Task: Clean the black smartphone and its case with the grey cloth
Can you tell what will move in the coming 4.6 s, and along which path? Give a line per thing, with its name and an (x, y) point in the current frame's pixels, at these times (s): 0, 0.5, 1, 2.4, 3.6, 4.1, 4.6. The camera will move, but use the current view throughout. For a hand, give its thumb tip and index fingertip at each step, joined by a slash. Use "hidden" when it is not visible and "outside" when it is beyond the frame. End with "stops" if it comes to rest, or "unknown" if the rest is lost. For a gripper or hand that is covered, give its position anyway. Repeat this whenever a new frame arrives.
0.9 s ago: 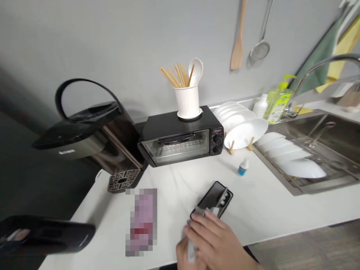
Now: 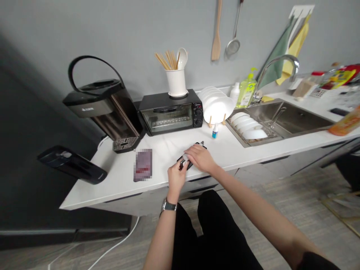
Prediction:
black smartphone: (184, 160) (188, 159) (191, 160) (196, 152) (189, 152) (192, 149) (193, 151)
grey cloth: (186, 157) (192, 149) (196, 150) (190, 154) (196, 144) (189, 140) (189, 135)
left hand: (185, 163)/(186, 162) (187, 163)/(189, 161) (189, 163)/(191, 159) (188, 164)/(189, 166) (191, 150)/(191, 148) (194, 150)/(195, 153) (193, 151)/(196, 152)
right hand: (186, 156)/(183, 154) (191, 152)/(188, 148) (192, 151)/(193, 152) (186, 174)/(183, 155) (198, 142)/(192, 143) (192, 140)/(187, 140) (186, 144)/(184, 133)

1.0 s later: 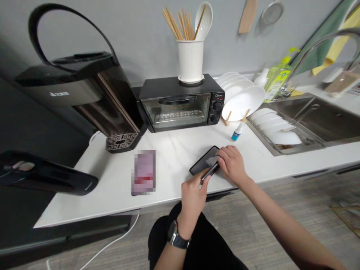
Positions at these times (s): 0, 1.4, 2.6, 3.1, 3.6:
black smartphone: (209, 172) (214, 159) (212, 166) (209, 156) (210, 157)
grey cloth: (216, 158) (210, 166) (221, 155) (215, 151) (213, 141)
left hand: (206, 176)/(209, 170) (204, 177)/(205, 177) (216, 164)/(215, 160) (212, 157)/(214, 161) (210, 157)/(213, 159)
right hand: (213, 160)/(210, 160) (205, 194)/(200, 167) (225, 152)/(216, 152) (219, 150)/(211, 149) (208, 154)/(206, 138)

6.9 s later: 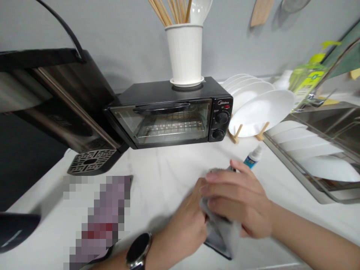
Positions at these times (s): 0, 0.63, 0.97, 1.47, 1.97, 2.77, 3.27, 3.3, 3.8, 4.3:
black smartphone: hidden (218, 196) (215, 191) (212, 185) (212, 174) (213, 158) (200, 170) (200, 170) (213, 159) (191, 170)
grey cloth: (222, 221) (213, 181) (228, 218) (219, 165) (189, 192) (184, 184) (214, 151) (217, 153) (187, 185) (197, 164)
right hand: (216, 223)/(207, 207) (207, 221)/(210, 166) (222, 212)/(208, 194) (217, 177)/(216, 160) (194, 198)/(180, 178) (199, 211)/(188, 167) (201, 178)/(204, 144) (201, 177)/(205, 144) (198, 186)/(185, 165) (209, 170)/(191, 156)

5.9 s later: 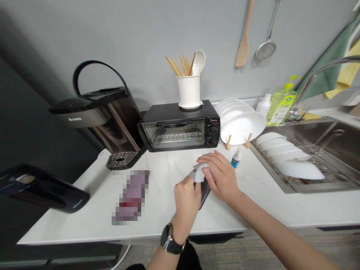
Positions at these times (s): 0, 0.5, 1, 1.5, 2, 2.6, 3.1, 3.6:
black smartphone: (194, 174) (196, 159) (192, 172) (197, 172) (202, 173) (194, 176) (197, 169) (198, 171)
grey cloth: (200, 172) (181, 175) (188, 163) (212, 160) (199, 166) (192, 167) (194, 164) (192, 166)
left hand: (193, 180)/(198, 183) (192, 173)/(198, 169) (193, 173)/(195, 177) (193, 180)/(198, 183) (192, 178)/(198, 180) (194, 176)/(198, 178) (195, 176)/(198, 179) (194, 177)/(195, 180)
right hand: (200, 174)/(193, 166) (199, 169)/(187, 158) (198, 174)/(183, 159) (194, 177)/(189, 178) (190, 171)/(191, 163) (191, 168)/(187, 170) (189, 167)/(191, 167) (189, 174)/(186, 161)

